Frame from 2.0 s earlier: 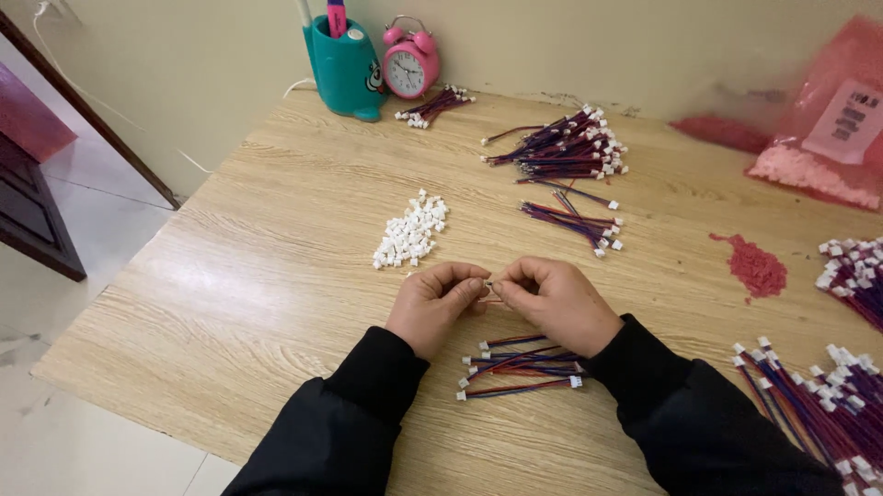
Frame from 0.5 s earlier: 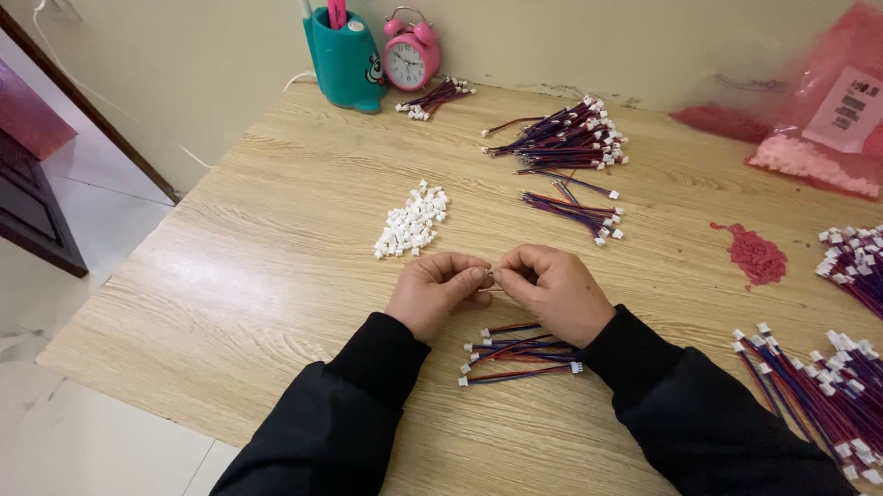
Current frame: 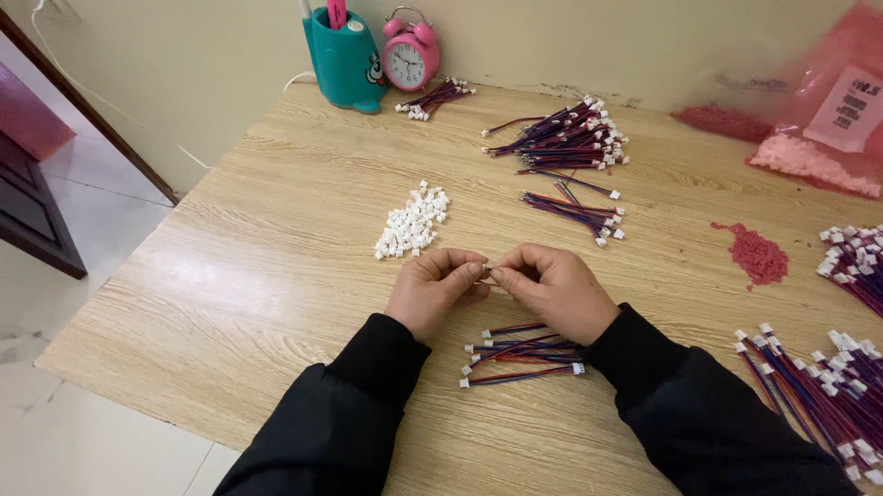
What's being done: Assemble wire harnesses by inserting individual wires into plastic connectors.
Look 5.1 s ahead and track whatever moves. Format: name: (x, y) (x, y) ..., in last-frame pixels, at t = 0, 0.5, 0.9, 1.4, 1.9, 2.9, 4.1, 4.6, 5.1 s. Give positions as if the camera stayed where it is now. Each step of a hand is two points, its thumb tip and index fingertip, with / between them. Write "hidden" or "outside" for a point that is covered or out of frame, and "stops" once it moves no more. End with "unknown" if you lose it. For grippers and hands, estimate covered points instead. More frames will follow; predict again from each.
red and blue wire harness: (494, 278) (494, 285) (493, 284) (500, 270) (488, 263) (493, 267) (518, 329) stops
small white plastic connector: (486, 267) (488, 271) (488, 271) (475, 259) (473, 260) (481, 266) (462, 328) stops
left hand: (480, 266)/(483, 260) (480, 269)/(485, 264) (484, 272)/(487, 267) (470, 256)/(472, 254) (468, 257)/(475, 249) (474, 263)/(482, 256) (485, 283)/(491, 281) (523, 326)/(528, 318) (504, 294)/(512, 283)
right hand: (498, 273)/(494, 275) (499, 273)/(496, 275) (496, 273)/(496, 275) (488, 269)/(481, 261) (483, 275)/(481, 276) (494, 267)/(495, 270) (613, 220)/(609, 206) (617, 222)/(616, 210) (627, 196)/(627, 172)

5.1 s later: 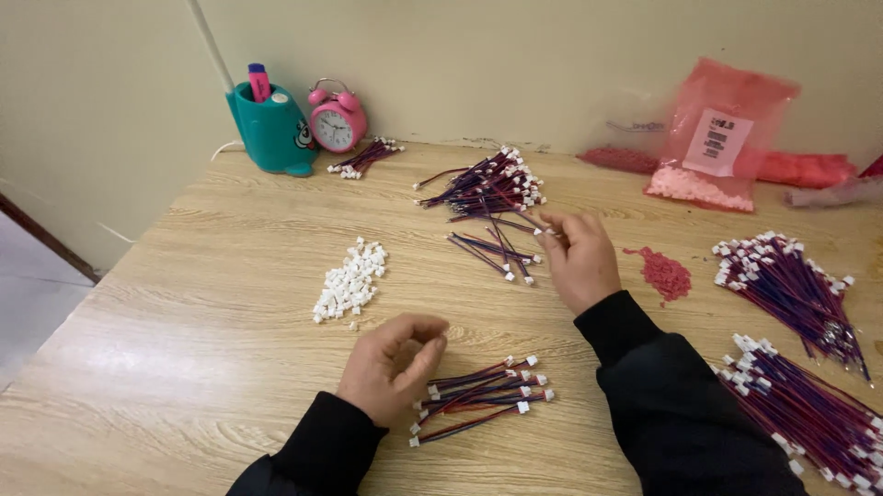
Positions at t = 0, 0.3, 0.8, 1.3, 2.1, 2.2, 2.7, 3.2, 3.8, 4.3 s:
red and blue wire harness: (516, 225) (435, 290) (429, 315) (424, 322) (415, 312) (413, 310) (430, 303) (423, 316) (426, 307) (423, 307)
red and blue wire harness: (530, 220) (407, 259) (407, 259) (405, 269) (488, 224) (496, 225) hidden hidden hidden hidden
left hand: (441, 343)/(448, 331) (429, 325)/(409, 281) (432, 327)/(423, 294) (423, 326)/(423, 327) (415, 322)/(416, 314) (410, 320)/(415, 314) (412, 314)/(422, 313) (411, 320)/(418, 321) (408, 308)/(412, 304) (406, 306)/(411, 308)
right hand: (544, 235)/(541, 214) (460, 295)/(448, 260) (450, 319)/(424, 286) (426, 254)/(410, 239) (497, 260)/(501, 253) (508, 263)/(518, 256) (446, 287)/(445, 292) (429, 314)/(426, 302) (434, 309)/(435, 318) (429, 310)/(429, 316)

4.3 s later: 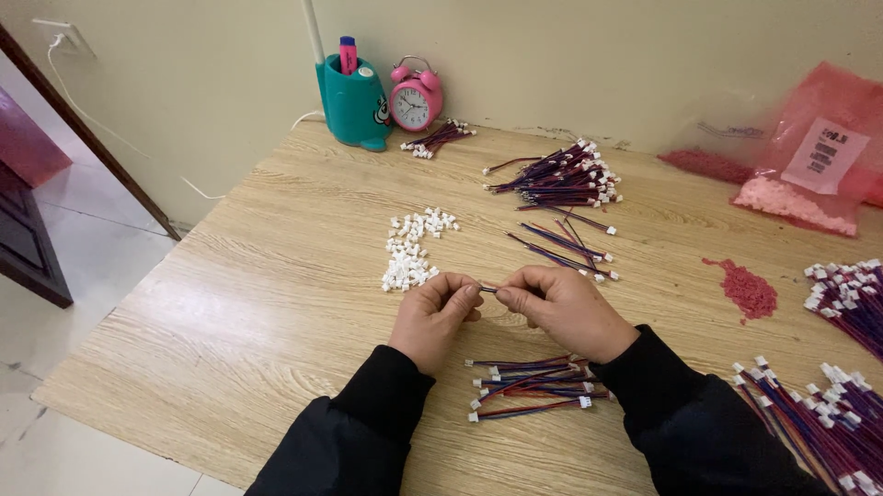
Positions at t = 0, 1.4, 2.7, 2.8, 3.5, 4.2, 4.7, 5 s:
red and blue wire harness: (493, 289) (499, 301) stops
left hand: (475, 287)/(478, 289) (424, 290)/(423, 282) (473, 301)/(475, 296) (476, 302)/(477, 298) (473, 299)/(474, 300) (472, 296)/(472, 300) (473, 299)/(475, 299) (463, 293)/(469, 287)

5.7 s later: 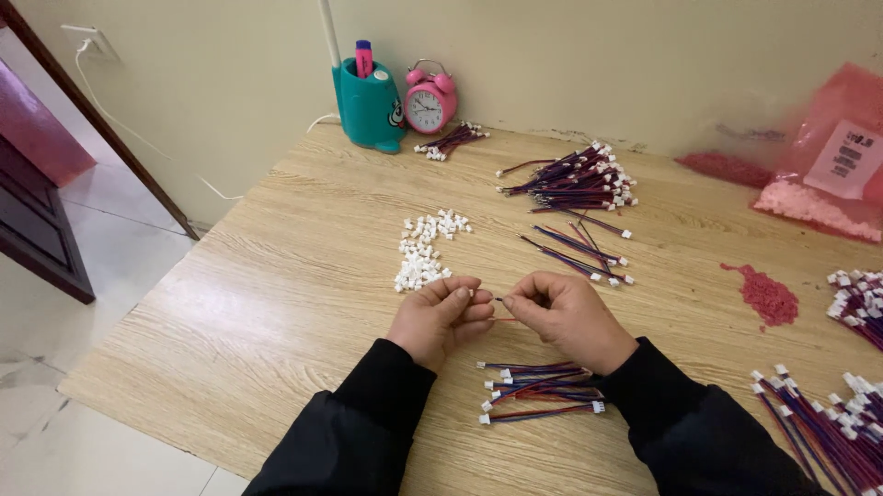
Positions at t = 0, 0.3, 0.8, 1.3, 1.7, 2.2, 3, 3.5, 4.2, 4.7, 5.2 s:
small white plastic connector: (472, 292) (474, 293) (480, 297) (483, 300) (486, 302) (483, 301) (490, 302) (492, 305) (482, 301) stops
left hand: (466, 291)/(476, 284) (469, 288)/(477, 283) (473, 296)/(480, 286) (478, 301)/(483, 291) (479, 303)/(486, 293) (479, 300)/(486, 290) (486, 302)/(488, 300) (490, 305)/(490, 302) (476, 296)/(484, 292) stops

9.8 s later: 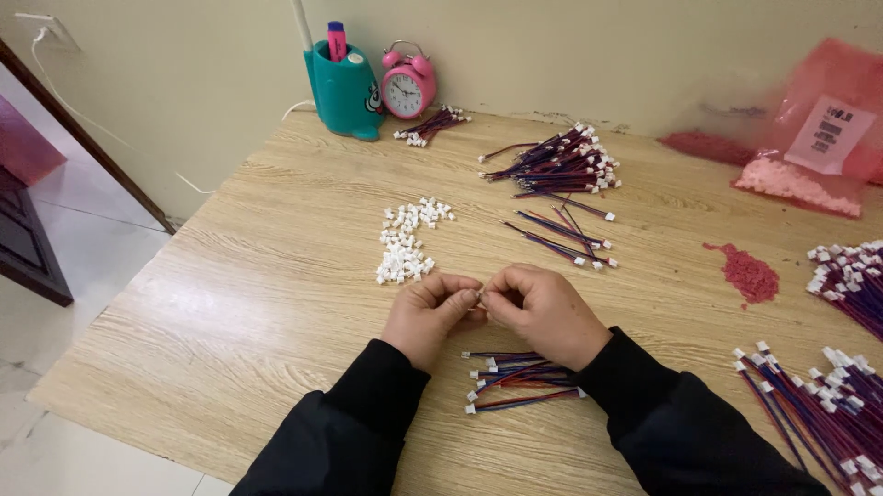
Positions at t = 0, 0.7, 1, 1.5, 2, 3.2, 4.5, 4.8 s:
red and blue wire harness: (487, 299) (489, 289) (484, 288) (479, 288) (480, 287) (483, 289) (523, 338) (532, 336)
left hand: (475, 292)/(477, 284) (461, 281)/(467, 278) (465, 282)/(470, 281) (463, 281)/(466, 277) (462, 281)/(467, 277) (464, 284)/(469, 278) (525, 348)/(529, 339) (525, 358)/(527, 350)
right hand: (483, 300)/(486, 303) (480, 289)/(475, 287) (479, 292)/(479, 289) (482, 289)/(484, 291) (484, 286)/(490, 291) (477, 291)/(485, 292) (609, 245)/(606, 244) (609, 257)/(613, 253)

